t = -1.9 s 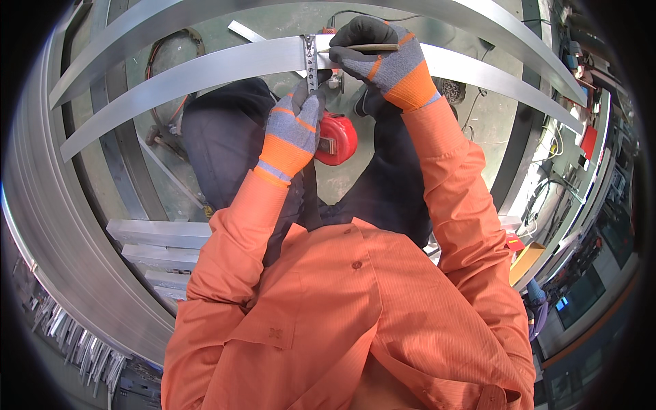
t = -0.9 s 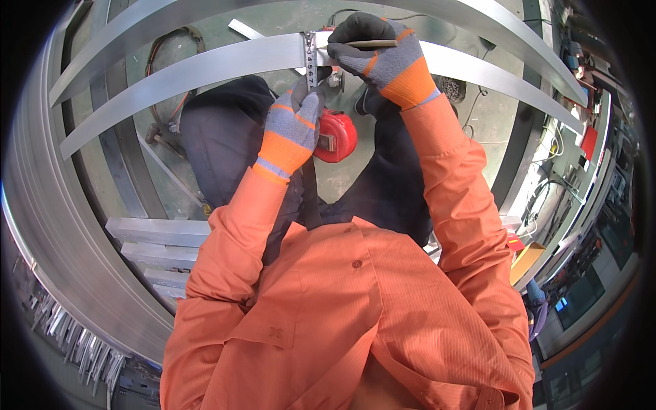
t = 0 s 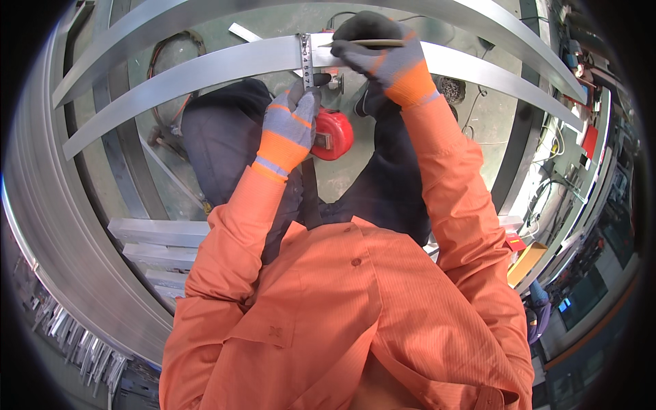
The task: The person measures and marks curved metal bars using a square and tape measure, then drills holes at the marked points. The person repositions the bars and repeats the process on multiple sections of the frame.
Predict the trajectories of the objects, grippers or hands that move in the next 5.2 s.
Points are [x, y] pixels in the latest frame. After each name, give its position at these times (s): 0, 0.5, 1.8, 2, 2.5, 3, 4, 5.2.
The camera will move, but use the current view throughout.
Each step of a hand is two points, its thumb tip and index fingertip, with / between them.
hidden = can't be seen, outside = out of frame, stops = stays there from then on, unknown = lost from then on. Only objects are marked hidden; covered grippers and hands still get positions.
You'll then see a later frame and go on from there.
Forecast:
red tape measure: [331, 134] [395, 127] [387, 128] [387, 128] [387, 128] [388, 128] [387, 125] [453, 241]
wooden pencil: [363, 43] [489, 77] [455, 63] [453, 62] [452, 63] [453, 64] [476, 72] [444, 224]
left hand: [312, 95]/[319, 87] [411, 90]/[419, 82] [401, 95]/[399, 88] [396, 97]/[393, 88] [401, 95]/[400, 89] [405, 94]/[405, 88] [406, 92]/[410, 82] [365, 148]/[361, 134]
right hand: [339, 47]/[341, 42] [474, 65]/[473, 58] [437, 61]/[436, 53] [434, 61]/[434, 52] [434, 62]/[433, 54] [436, 61]/[433, 56] [462, 67]/[452, 58] [425, 229]/[434, 223]

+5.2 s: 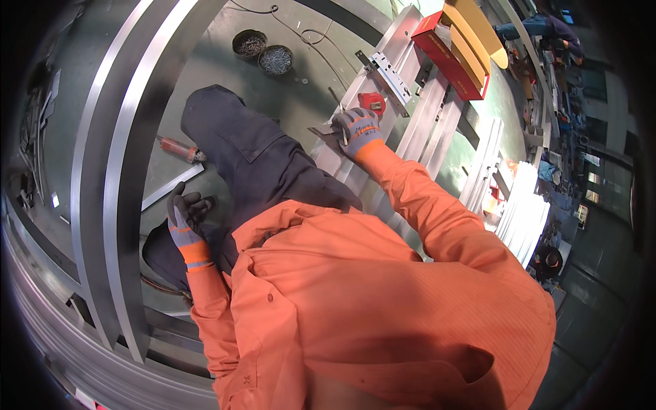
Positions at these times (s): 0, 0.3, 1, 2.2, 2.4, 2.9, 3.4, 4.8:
wooden pencil: [343, 110] [297, 104] [156, 106] [142, 103] stops
metal triangle square: [333, 141] [306, 128] [144, 164] stops
left hand: [174, 196]/[181, 185] [212, 202]/[206, 179] [135, 217]/[119, 211] [149, 181]/[142, 176] [149, 180]/[141, 176] [150, 179]/[142, 175] stops
right hand: [338, 135]/[337, 122] [309, 129]/[302, 109] [152, 118]/[158, 95] [146, 112]/[134, 116] stops

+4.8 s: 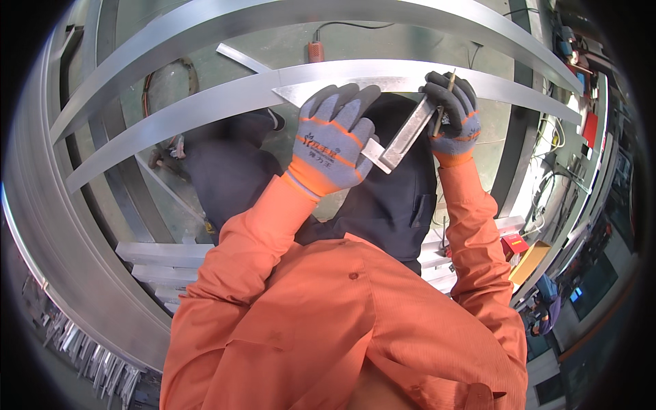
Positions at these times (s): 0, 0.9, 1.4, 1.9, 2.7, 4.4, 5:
wooden pencil: [445, 101] [444, 74] [321, 72] [312, 70] [402, 61] [418, 115] [453, 254]
metal triangle square: [369, 113] [371, 112] [366, 115] [369, 118] [371, 113] [364, 159] [430, 254]
left hand: [368, 148]/[364, 130] [367, 142]/[365, 123] [378, 143]/[372, 119] [371, 146]/[371, 121] [365, 144]/[366, 123] [362, 181]/[366, 159] [400, 252]/[438, 238]
right hand: [430, 101]/[429, 89] [441, 69]/[420, 52] [314, 76]/[311, 70] [305, 74]/[303, 68] [400, 66]/[390, 61] [409, 138]/[400, 109] [431, 262]/[442, 254]

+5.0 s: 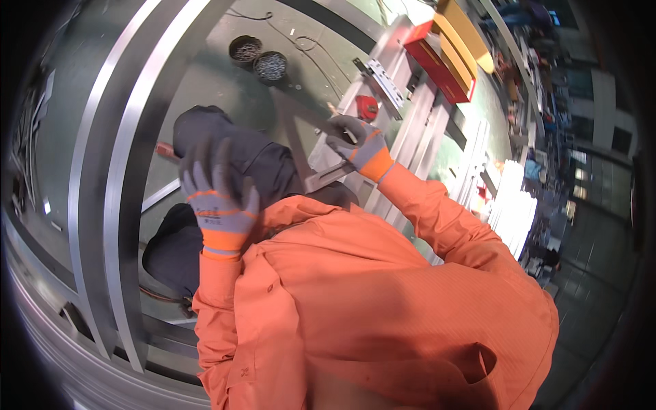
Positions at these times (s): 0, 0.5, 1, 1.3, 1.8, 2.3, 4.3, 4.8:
wooden pencil: [336, 114] [390, 146] [412, 121] hidden hidden hidden hidden hidden
metal triangle square: [312, 141] [369, 158] [378, 159] stops
left hand: [245, 179]/[228, 139] [237, 185]/[229, 151] [224, 194]/[213, 164] [193, 219]/[178, 194] [179, 255]/[161, 239] [185, 244]/[167, 228] [197, 257]/[188, 251] [180, 258]/[176, 248]
right hand: [330, 142]/[333, 126] [377, 165]/[383, 154] [396, 137]/[401, 126] [392, 89]/[397, 79] [386, 57]/[392, 50] [394, 65]/[391, 51] [238, 147]/[233, 139] [222, 153]/[227, 144]

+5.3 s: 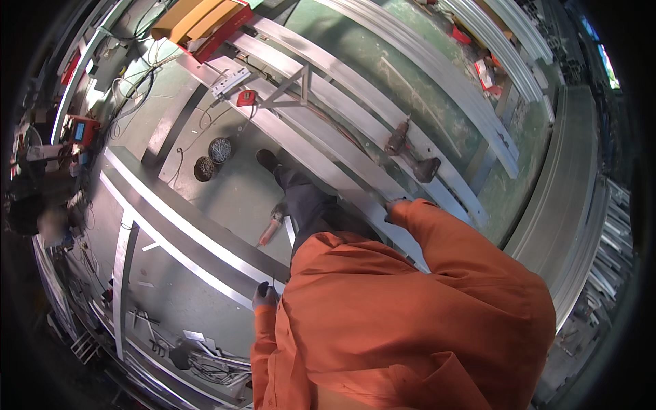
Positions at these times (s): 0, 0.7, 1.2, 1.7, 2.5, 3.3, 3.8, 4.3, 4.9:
black cordless drill: [410, 151] [407, 148] [366, 124] [242, 239] [252, 269] [249, 270] [247, 269] [251, 280] [241, 285]
left hand: [269, 286]/[266, 282] [286, 299]/[284, 293] [325, 295]/[308, 305] [310, 280]/[302, 292] [303, 284]/[296, 296] [303, 285]/[296, 294] stops
right hand: [385, 218]/[389, 215] [402, 152]/[416, 138] [362, 137]/[366, 127] [260, 223]/[253, 233] [256, 262]/[255, 260] [254, 263]/[252, 259] [253, 262]/[251, 257] [252, 276]/[249, 285] [239, 271]/[245, 286]

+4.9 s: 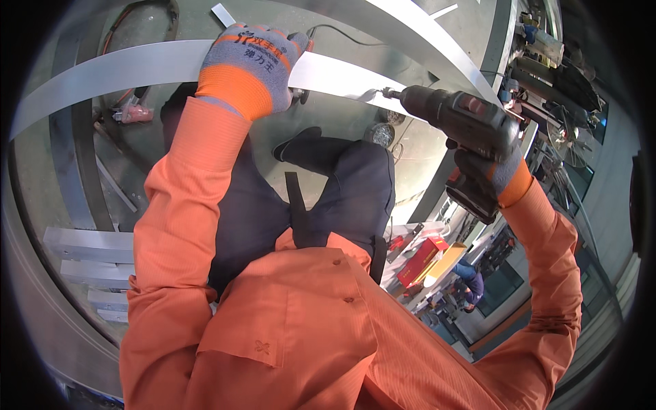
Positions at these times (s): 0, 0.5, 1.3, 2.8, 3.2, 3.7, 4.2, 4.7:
black cordless drill: [466, 125] [463, 144] [460, 148] [454, 149] [451, 148] [456, 141] [432, 115] [418, 73]
left hand: [274, 77]/[282, 49] [276, 80]/[291, 46] [271, 82]/[281, 50] [269, 83]/[281, 47] [268, 77]/[283, 49] [266, 85]/[283, 46] [269, 76]/[276, 47] [265, 67]/[269, 30]
right hand: [461, 153]/[453, 109] [461, 172]/[450, 149] [461, 177]/[450, 156] [456, 173]/[450, 146] [461, 185]/[453, 143] [464, 161]/[447, 130] [454, 138]/[448, 117] [411, 95]/[406, 83]

